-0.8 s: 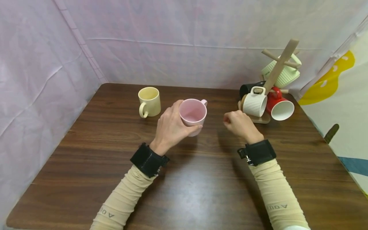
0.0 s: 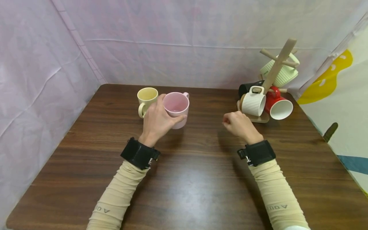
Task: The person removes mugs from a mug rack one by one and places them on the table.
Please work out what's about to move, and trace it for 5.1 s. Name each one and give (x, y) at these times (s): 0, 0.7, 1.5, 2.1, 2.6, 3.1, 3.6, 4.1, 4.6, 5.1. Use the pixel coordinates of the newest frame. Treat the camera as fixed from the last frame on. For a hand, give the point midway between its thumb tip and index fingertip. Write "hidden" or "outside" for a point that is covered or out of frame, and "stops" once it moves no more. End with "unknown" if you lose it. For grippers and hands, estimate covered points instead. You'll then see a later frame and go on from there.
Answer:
pink mug: (177, 109) (156, 101) (133, 93) (121, 91) (121, 94) (123, 96) (125, 98) (126, 101) (125, 103) (124, 105)
left hand: (175, 107) (155, 98) (131, 91) (119, 89) (120, 93) (121, 96) (123, 98) (123, 101) stops

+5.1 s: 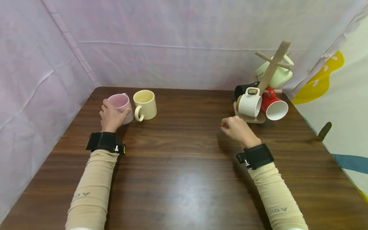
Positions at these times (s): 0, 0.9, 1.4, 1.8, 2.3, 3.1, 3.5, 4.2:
left hand: (118, 105) (122, 94) (145, 106) (153, 112) (162, 115) (177, 124) (180, 125) unknown

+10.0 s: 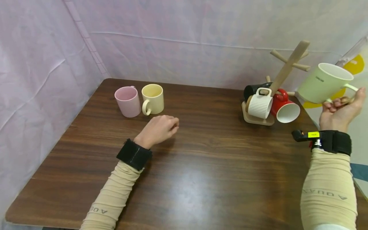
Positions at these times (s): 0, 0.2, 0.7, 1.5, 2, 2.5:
light green ribbed mug: (324, 83) (324, 84) (322, 87) (313, 91) (305, 93) (295, 92)
right hand: (345, 97) (347, 99) (346, 103) (339, 108) (332, 109) (322, 108)

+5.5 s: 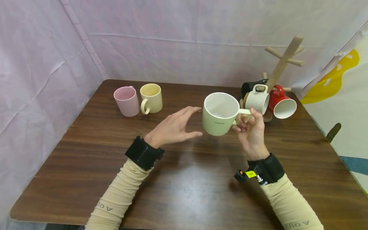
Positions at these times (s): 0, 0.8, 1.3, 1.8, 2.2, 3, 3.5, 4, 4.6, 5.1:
light green ribbed mug: (220, 114) (214, 116) (208, 119) (206, 119) (201, 115) (192, 110) (189, 108) (187, 104) (186, 102) (183, 102)
left hand: (199, 122) (201, 117) (203, 119) (201, 119) (196, 115) (187, 109) (185, 108) (183, 104) (182, 102) (179, 101)
right hand: (246, 115) (239, 118) (233, 120) (231, 118) (239, 113) (231, 124) (231, 134) stops

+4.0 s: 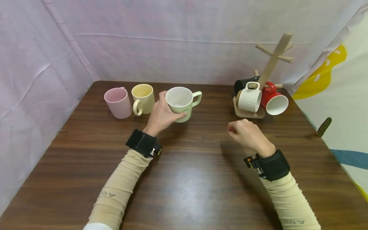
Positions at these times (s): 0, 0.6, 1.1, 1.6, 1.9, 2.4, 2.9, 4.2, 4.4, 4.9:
left hand: (176, 104) (175, 102) (172, 101) (172, 101) (171, 101) (171, 102) (171, 102) (185, 129) stops

